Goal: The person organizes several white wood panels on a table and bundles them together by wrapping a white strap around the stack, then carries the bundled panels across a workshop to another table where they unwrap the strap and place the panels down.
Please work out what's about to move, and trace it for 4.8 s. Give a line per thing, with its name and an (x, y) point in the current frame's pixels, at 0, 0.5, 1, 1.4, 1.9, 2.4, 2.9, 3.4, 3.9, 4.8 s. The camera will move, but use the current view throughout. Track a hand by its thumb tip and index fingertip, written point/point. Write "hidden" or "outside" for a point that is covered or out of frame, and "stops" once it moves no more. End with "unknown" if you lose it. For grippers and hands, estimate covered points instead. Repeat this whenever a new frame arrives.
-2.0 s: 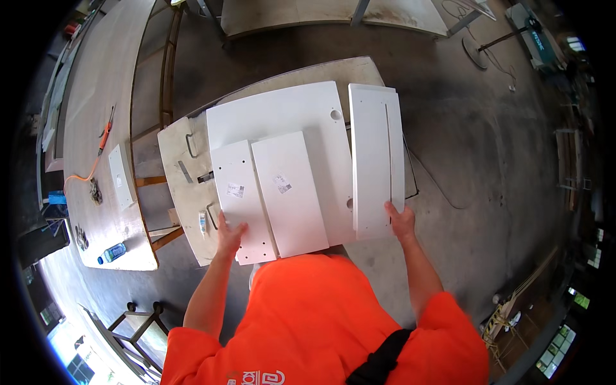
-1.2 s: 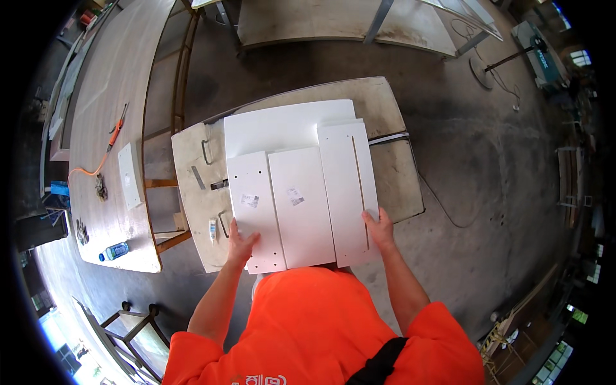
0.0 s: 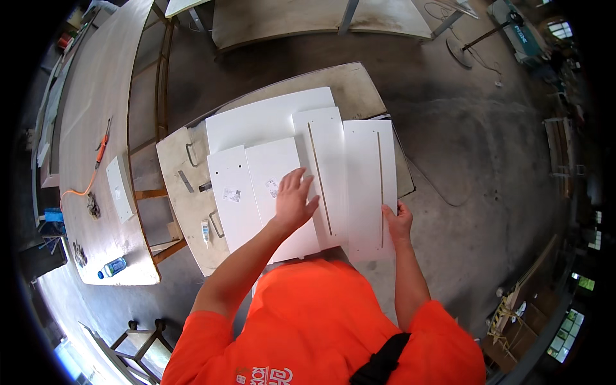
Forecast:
grooved white panel: (371, 189) (388, 227) (417, 210) (356, 184) (336, 183) (332, 180) (337, 171) (344, 171) (359, 166) (342, 174)
grooved white panel: (322, 177) (325, 177) (349, 180) (321, 178) (353, 137) hidden hidden hidden hidden hidden
narrow white panel with holes: (236, 203) (236, 203) (236, 203) (236, 203) (239, 209) (240, 208) (245, 206) (250, 206) stops
medium white panel with label: (276, 200) (276, 200) (276, 200) (276, 200) (276, 200) (282, 201) (285, 195) (291, 196) stops
short white panel with holes: (119, 189) (119, 189) (119, 189) (119, 189) (119, 189) (119, 189) (119, 189) (119, 189) (119, 189) (196, 131)
left hand: (316, 198)/(311, 177) (344, 186)/(347, 175) (343, 194)/(343, 192) (314, 211)/(314, 209) (240, 216)/(226, 212) (242, 217)/(227, 209) (245, 214)/(226, 205) (254, 218)/(231, 207) (150, 195)/(135, 200) (184, 170)/(179, 132)
right hand: (385, 205)/(388, 201) (396, 247)/(396, 245) (424, 225)/(417, 226) (375, 196)/(376, 194) (356, 195)/(364, 188) (349, 197)/(351, 186) (354, 187)/(353, 175) (361, 190)/(358, 180) (374, 199)/(388, 185) (358, 217)/(372, 205)

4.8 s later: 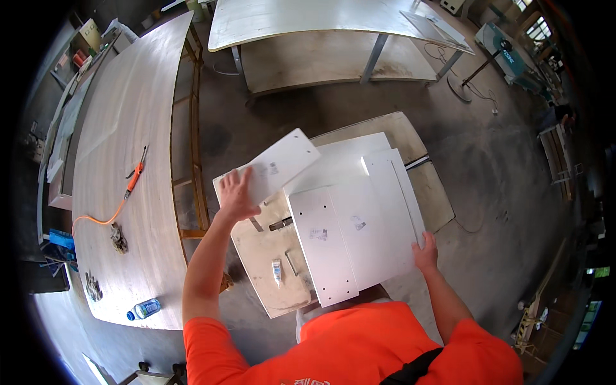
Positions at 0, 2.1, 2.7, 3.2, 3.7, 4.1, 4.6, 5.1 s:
grooved white panel: (397, 210) (404, 214) (404, 221) (397, 236) stops
narrow white panel with holes: (322, 246) (320, 246) (324, 259) (317, 279) (320, 286) (317, 287) (319, 290) (328, 289)
medium white panel with label: (363, 232) (359, 230) (362, 240) (357, 259) (363, 267) stops
large white base panel: (342, 166) (376, 146) (372, 156) (365, 171) (368, 172) (362, 170) stops
short white panel with holes: (272, 168) (322, 169) (318, 184) (308, 204) (311, 208) (301, 211) (302, 214) (311, 212)
white packing strap: (417, 162) (417, 162) (417, 162) (417, 162) (417, 162) (417, 162) (417, 162) (403, 168)
left hand: (253, 207)/(250, 167) (323, 291)/(318, 289) (328, 303)/(325, 302) (322, 321)/(320, 318) (287, 270)/(270, 269) (273, 235)/(263, 235) (267, 227)/(258, 226) (329, 204)/(311, 189)
right hand: (414, 244)/(424, 232) (421, 237)/(414, 241) (424, 243)/(416, 247) (421, 258)/(412, 261) (402, 223)/(405, 212) (393, 211)/(390, 205) (393, 211)/(391, 205) (406, 157)/(421, 155)

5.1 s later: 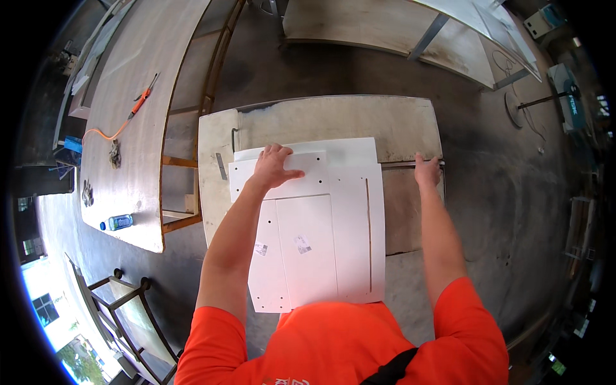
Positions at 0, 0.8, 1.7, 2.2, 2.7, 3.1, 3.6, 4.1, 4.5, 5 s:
grooved white panel: (359, 233) (359, 233) (359, 233) (359, 233) (359, 233) (360, 238) (364, 239) (364, 239) (363, 235) (368, 214)
narrow white panel with holes: (268, 257) (268, 257) (268, 257) (268, 257) (268, 257) (268, 257) (268, 257) (268, 257) (269, 250) (273, 225)
medium white panel with label: (307, 251) (307, 251) (307, 251) (307, 251) (307, 251) (307, 251) (307, 251) (307, 251) (312, 250) (314, 227)
large white base panel: (348, 151) (348, 151) (348, 151) (348, 151) (348, 151) (348, 151) (348, 151) (348, 151) (353, 150) (349, 123)
short white panel with holes: (277, 176) (274, 179) (274, 179) (274, 179) (274, 179) (279, 176) (280, 177) (283, 172) (285, 168) (279, 144)
white packing strap: (409, 165) (419, 156) (276, 171) (307, 149) (303, 179) (304, 175) (287, 179) (301, 174) (309, 168) (305, 139)
left hand: (301, 174)/(290, 152) (281, 214)/(279, 202) (191, 176)/(193, 170) (239, 165)/(241, 162) (232, 178)/(235, 176) (247, 179)/(236, 174) (252, 182)/(243, 171) (231, 244)/(227, 238) (259, 283)/(266, 282) (265, 264)/(271, 262)
right hand: (418, 154)/(437, 159) (450, 140)/(452, 133) (428, 163)/(425, 150) (431, 166)/(432, 156) (398, 165)/(399, 159) (369, 177)/(382, 162) (291, 169)/(297, 153) (319, 184)/(332, 161) (379, 268)/(383, 264) (391, 234)/(390, 233)

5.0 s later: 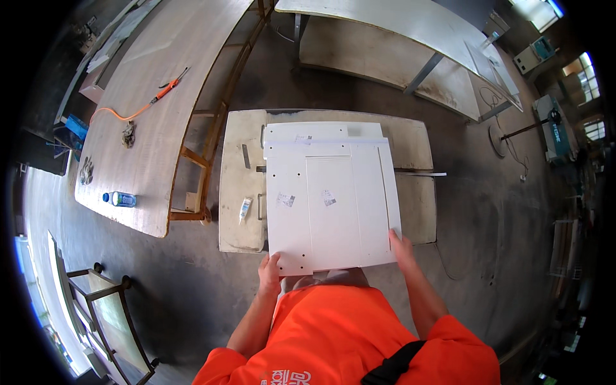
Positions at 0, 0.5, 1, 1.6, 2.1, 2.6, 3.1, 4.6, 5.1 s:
grooved white panel: (377, 204) (369, 154) (366, 147) (366, 147) (366, 147) (366, 147) (369, 158) (371, 155) (397, 221)
narrow white panel with holes: (288, 216) (276, 163) (262, 164) (282, 154) (282, 154) (282, 154) (279, 154) (281, 156) (326, 171)
medium white panel with label: (332, 212) (325, 158) (323, 152) (323, 152) (323, 152) (323, 152) (324, 157) (325, 157) (359, 201)
large white base panel: (365, 130) (358, 92) (356, 90) (356, 90) (356, 90) (356, 90) (356, 91) (360, 87) (431, 166)
short white panel with holes: (306, 141) (306, 98) (304, 94) (304, 94) (304, 94) (304, 94) (304, 96) (308, 95) (386, 138)
white packing strap: (327, 141) (324, 98) (320, 96) (320, 96) (320, 96) (320, 96) (321, 97) (321, 95) (395, 145)
white packing strap: (424, 173) (424, 173) (409, 177) (343, 148) (319, 146) (333, 159) (324, 185) (322, 177) (347, 213)
left hand: (276, 253)/(281, 253) (280, 205)/(284, 206) (272, 214)/(272, 219) (314, 164)/(323, 145) (226, 157)/(224, 153) (258, 171)/(250, 167) (274, 186)/(259, 184) (275, 189)/(257, 183) (312, 232)/(290, 232)
right hand: (392, 230)/(390, 233) (377, 183)/(377, 191) (426, 175)/(429, 184) (371, 155)/(367, 144) (432, 147)/(432, 140) (437, 155)/(436, 149) (371, 197)/(378, 196) (369, 99)/(370, 112) (434, 185)/(425, 192)

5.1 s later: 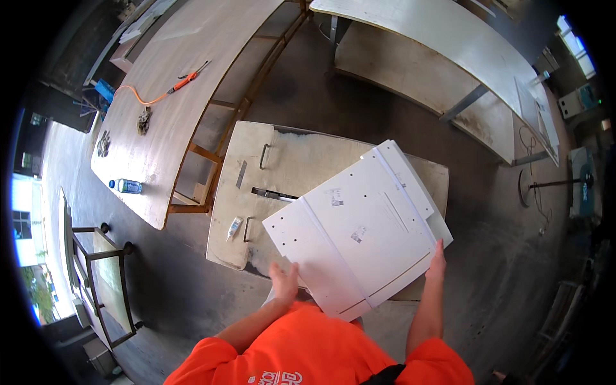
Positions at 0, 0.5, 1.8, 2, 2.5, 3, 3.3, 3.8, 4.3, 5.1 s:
grooved white panel: (387, 272) (333, 270) (312, 259) (312, 259) (312, 259) (312, 259) (312, 259) (312, 259) (312, 258) (311, 253)
narrow white panel with holes: (323, 207) (341, 178) (322, 162) stops
medium white panel with label: (352, 244) (336, 219) (313, 207) stops
large white base panel: (438, 229) (407, 281) (384, 271) (384, 271) (384, 271) (384, 271) (384, 271) (384, 271) (385, 262) (391, 261)
short white panel with holes: (398, 185) (409, 217) (392, 205) stops
white packing strap: (404, 197) (404, 239) (381, 226) (381, 226) (381, 226) (381, 226) (381, 226) (381, 226) (377, 229) (384, 229)
white packing strap: (337, 252) (321, 221) (298, 208) stops
white packing strap: hidden (451, 233) (425, 226) (438, 223) (290, 207) (298, 187) (320, 192) (337, 205) (333, 200) (332, 199)
left hand: (297, 263)/(277, 256) (286, 244)/(272, 224) (274, 265)/(257, 238) (288, 259)/(282, 240) (233, 189)/(234, 179) (213, 154)/(218, 149) (243, 168)/(246, 161) (256, 200)/(249, 187) (262, 240)/(253, 226) (255, 234)/(249, 238)
right hand: (441, 239)/(430, 241) (401, 281)/(387, 284) (445, 222)/(445, 230) (457, 211)/(455, 208) (362, 215)/(361, 201) (425, 221)/(427, 212) (433, 225)/(436, 217) (432, 233)/(437, 228) (378, 257)/(401, 257) (383, 263)/(392, 261)

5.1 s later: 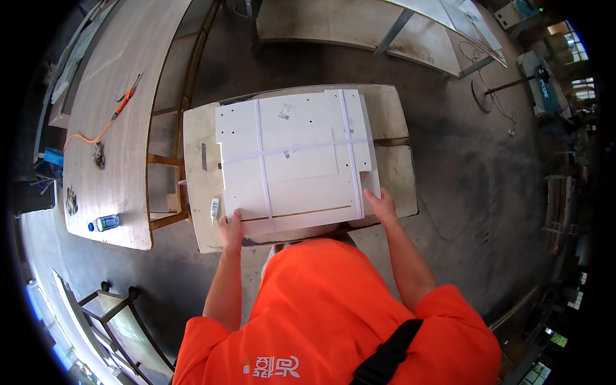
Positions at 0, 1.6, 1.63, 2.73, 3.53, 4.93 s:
grooved white panel: (294, 204) (320, 298) (324, 304) outside outside outside
narrow white panel with holes: (271, 116) (345, 213) (353, 225) outside outside (386, 370)
medium white panel with label: (279, 158) (327, 251) (332, 260) outside outside (371, 377)
large white base panel: (371, 181) (381, 317) (380, 328) outside outside outside
short white panel with holes: (349, 130) (315, 236) (327, 247) outside outside outside
white packing strap: (350, 150) (338, 267) (348, 280) outside outside outside
white packing strap: (263, 163) (370, 250) (372, 263) outside outside (371, 375)
white packing strap: (294, 148) (325, 233) (330, 243) outside outside (374, 378)
left hand: (236, 210)/(232, 218) (250, 245)/(258, 237) (259, 249)/(267, 240) outside outside (364, 376)/(357, 371)
right hand: (365, 191)/(374, 189) (388, 263)/(372, 271) (388, 274)/(370, 281) outside outside outside

